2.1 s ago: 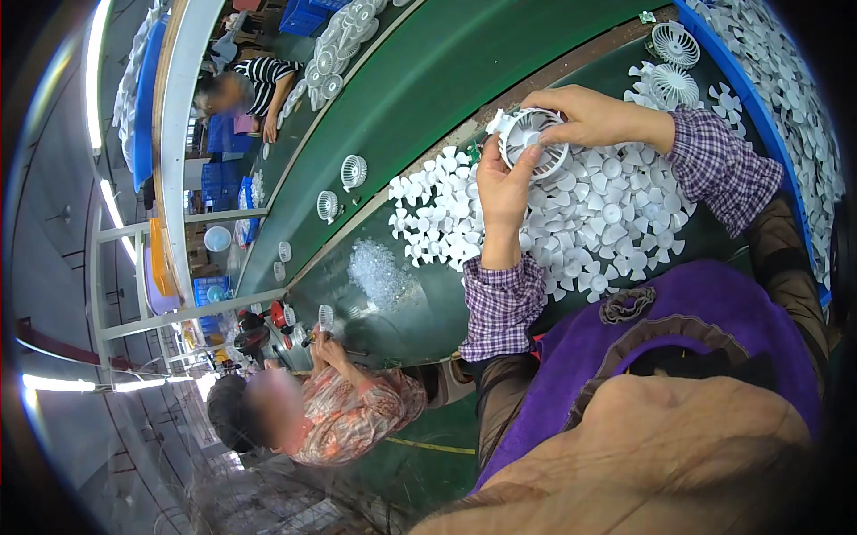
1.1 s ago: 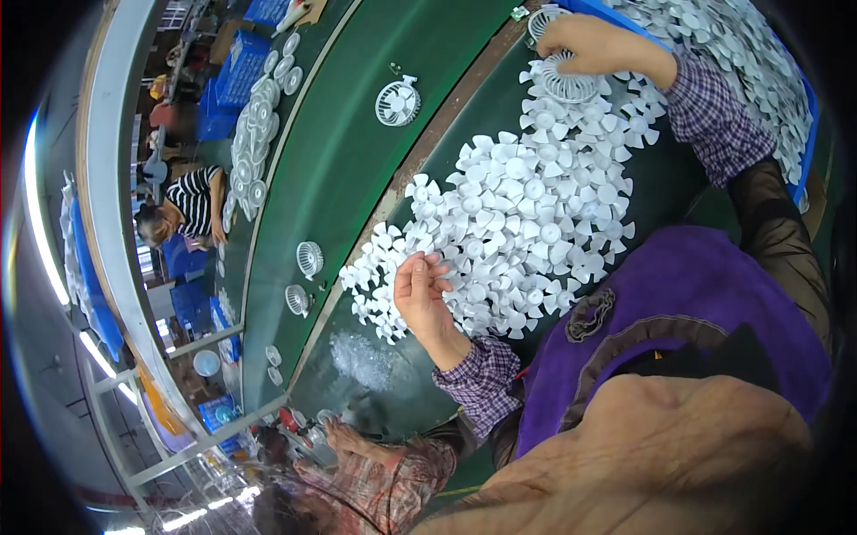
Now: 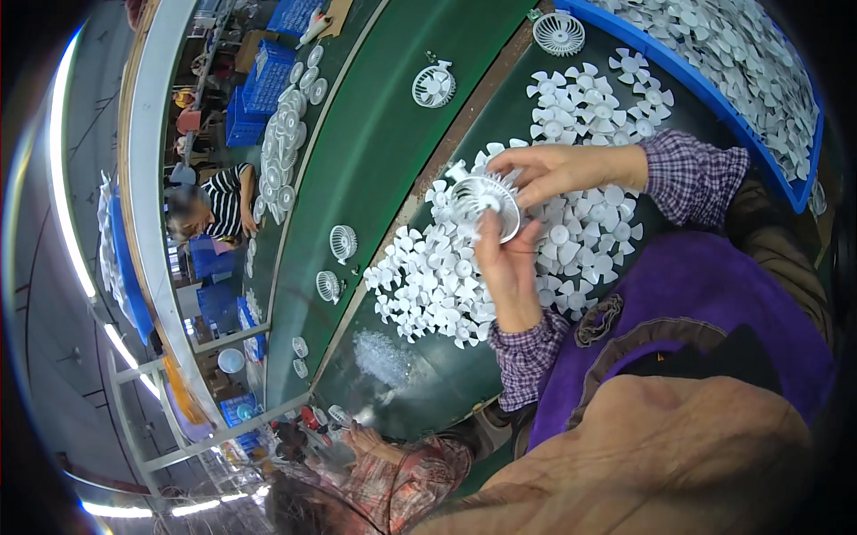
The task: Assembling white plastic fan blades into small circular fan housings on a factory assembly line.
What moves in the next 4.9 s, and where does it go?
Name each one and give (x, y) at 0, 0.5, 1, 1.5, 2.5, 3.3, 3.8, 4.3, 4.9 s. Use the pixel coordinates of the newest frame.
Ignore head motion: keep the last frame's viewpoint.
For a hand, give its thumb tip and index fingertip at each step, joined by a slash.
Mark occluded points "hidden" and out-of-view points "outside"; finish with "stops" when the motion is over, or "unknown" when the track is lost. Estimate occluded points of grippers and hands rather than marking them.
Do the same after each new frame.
white round fan housing: (485, 206) (458, 223) (440, 235) (443, 226) (468, 227) (357, 134) stops
white round fan housing: (558, 32) (558, 32) (558, 32) (558, 32) (558, 32) (555, 36) (466, 233) (430, 262) (430, 253)
white plastic fan blade: hidden (546, 115) (505, 111) (468, 143) (469, 223) (357, 134) stops
white plastic fan blade: hidden hidden hidden hidden hidden hidden hidden (545, 80) (518, 82)
left hand: (482, 216)/(489, 194) (460, 228)/(453, 214) (444, 238)/(437, 226) (458, 228)/(444, 211) (478, 217)/(462, 202) (474, 227)/(476, 216) (453, 231)/(458, 219) (425, 259)/(427, 248) (424, 252)/(424, 241)
right hand: (525, 199)/(496, 176) (572, 131)/(551, 127) (508, 101)/(497, 91) (492, 140)/(475, 125) (487, 209)/(466, 185) (584, 50)/(577, 48) (515, 216)/(498, 214) (552, 84)/(553, 69) (528, 80)/(517, 68)

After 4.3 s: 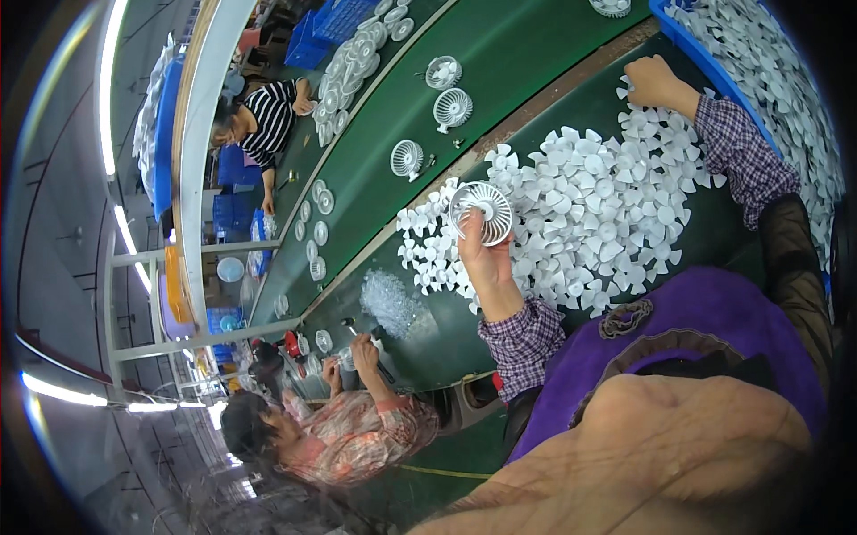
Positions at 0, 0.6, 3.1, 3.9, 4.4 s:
white round fan housing: (453, 107) (453, 107) (523, 71) (474, 214) (495, 186)
white round fan housing: (406, 158) (406, 158) (402, 213) (428, 239) (428, 239)
white plastic fan blade: (627, 88) (601, 81) hidden hidden hidden
white plastic fan blade: hidden hidden hidden (543, 146) (516, 147)
left hand: (470, 213)/(473, 204) (471, 206)/(473, 197) (423, 211)/(416, 216) (466, 213)/(468, 203) (494, 210)/(485, 183)
right hand: (632, 93)/(636, 80) (611, 82)/(604, 68) (528, 70)/(541, 66) (553, 150)/(533, 139) (546, 153)/(525, 134)

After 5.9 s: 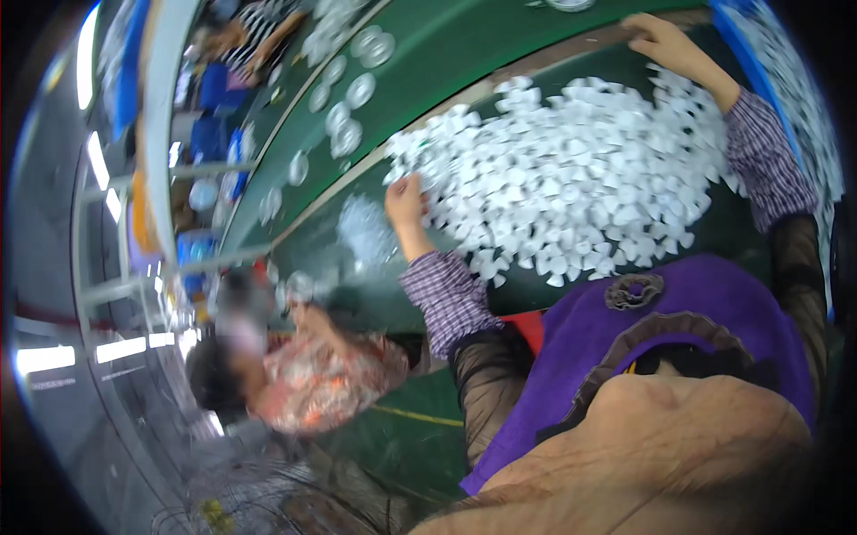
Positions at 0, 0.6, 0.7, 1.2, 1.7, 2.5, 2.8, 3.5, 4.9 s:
white round fan housing: (410, 160) (471, 157) (490, 142) (524, 122) (571, 93) (571, 113) (600, 70) outside outside
white round fan housing: (345, 139) (345, 139) (345, 139) (345, 139) (345, 139) (345, 139) (345, 139) (345, 139) (418, 76)
white plastic fan blade: hidden (651, 68) (653, 61) (637, 46) (581, 89) (569, 109) hidden hidden outside
left hand: (413, 179)/(406, 185) (459, 164)/(451, 144) (469, 151)/(463, 135) (504, 130)/(494, 113) (558, 127)/(547, 89) (558, 117)/(549, 100) (461, 190)/(465, 188) (544, 258)/(544, 264) (414, 86)/(422, 101)
right hand: (632, 41)/(621, 21) (668, 90)/(658, 70) (660, 71)/(656, 59) (646, 50)/(640, 35) (588, 110)/(573, 79) (570, 112)/(570, 90) (579, 24)/(574, 30) (724, 197)/(717, 186) (670, 58)/(664, 61)

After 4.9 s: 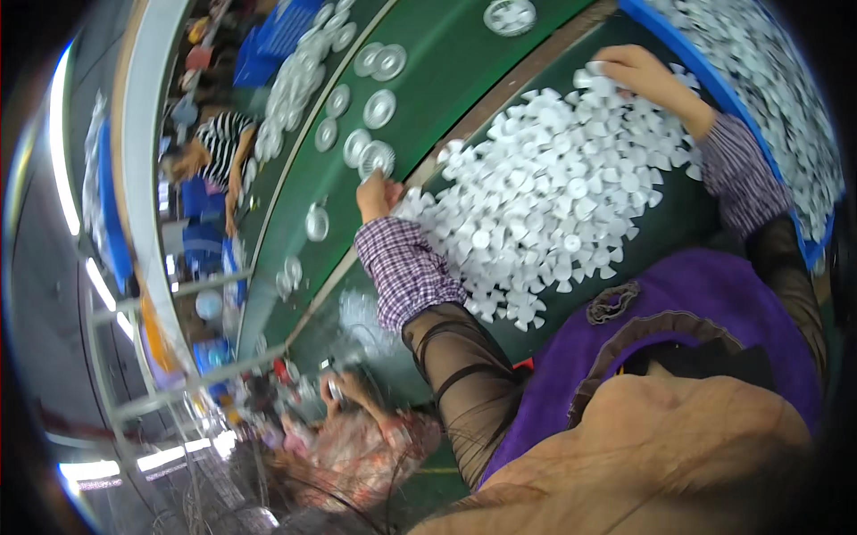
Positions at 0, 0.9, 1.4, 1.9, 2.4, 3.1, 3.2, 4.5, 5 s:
white round fan housing: (376, 160) (459, 247) (488, 232) (488, 247) (534, 186) (550, 16) stops
white round fan housing: (316, 222) (316, 222) (316, 222) (316, 222) (316, 222) (316, 222) (316, 222) (386, 207) (499, 164)
white plastic fan blade: (593, 78) (557, 76) (493, 221) (499, 222) (531, 172) (535, 6) stops
white plastic fan blade: hidden hidden hidden hidden hidden hidden hidden (559, 124) (496, 157)
left hand: (377, 167)/(388, 179) (472, 223)/(466, 204) (513, 191)/(498, 175) (516, 198)/(498, 178) (528, 193)/(527, 177) (446, 258)/(443, 242) (427, 248)/(428, 236) (391, 203)/(387, 186) (507, 190)/(488, 154)
right hand: (601, 69)/(597, 73) (572, 79)/(554, 54) (524, 194)/(501, 180) (538, 178)/(517, 148) (531, 154)/(528, 140) (555, 123)/(548, 103) (555, 123)/(543, 104) (568, 147)/(548, 127) (519, 176)/(499, 154)

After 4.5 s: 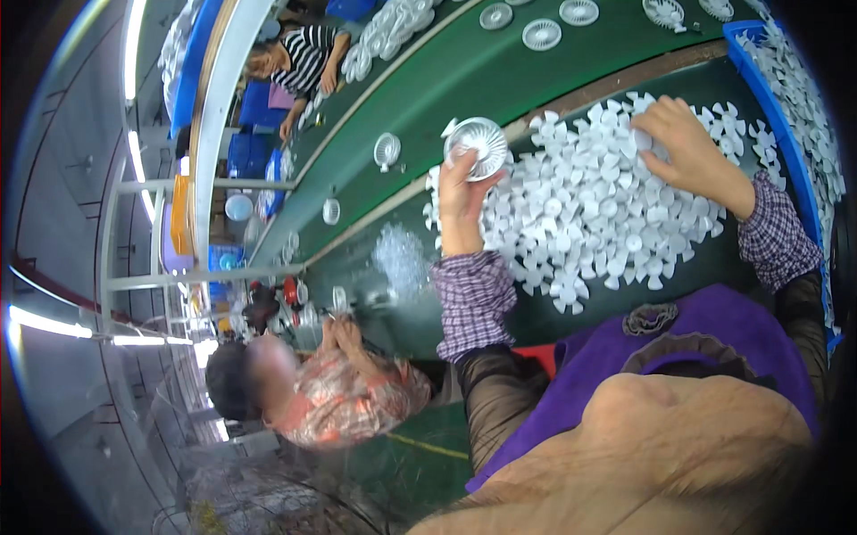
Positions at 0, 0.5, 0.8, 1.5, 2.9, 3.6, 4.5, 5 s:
white round fan housing: (475, 148) (586, 142) (587, 149) (680, 16) stops
white round fan housing: (386, 148) (386, 148) (386, 148) (386, 148) (440, 112) (510, 210) (570, 172) (598, 182)
white plastic fan blade: (643, 138) (576, 142) (587, 146) (680, 16) stops
white plastic fan blade: hidden hidden hidden hidden (675, 98) (656, 87) hidden hidden
left hand: (472, 153)/(471, 137) (591, 170)/(583, 134) (594, 150)/(584, 133) (555, 184)/(558, 178) (446, 119)/(445, 127) (493, 212)/(493, 198) (595, 185)/(565, 168) (603, 176)/(589, 156)
right hand: (654, 152)/(642, 128) (607, 160)/(597, 133) (615, 157)/(608, 122) (610, 62)/(610, 59) (684, 107)/(682, 89) (675, 99)/(671, 79) (613, 197)/(613, 182) (608, 194)/(605, 174)

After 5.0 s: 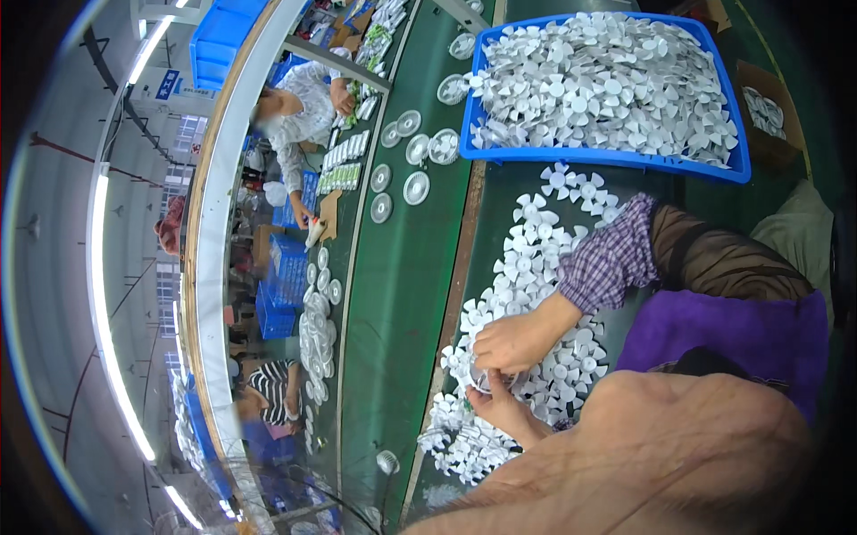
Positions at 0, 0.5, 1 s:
white round fan housing: (493, 373) (513, 373) (420, 255)
white plastic fan blade: hidden (512, 371) (420, 255)
left hand: (492, 367)/(474, 364) (509, 376)/(493, 371) (560, 428)/(567, 421)
right hand: (507, 370)/(491, 365) (516, 368)/(499, 357) (465, 250)/(463, 242)

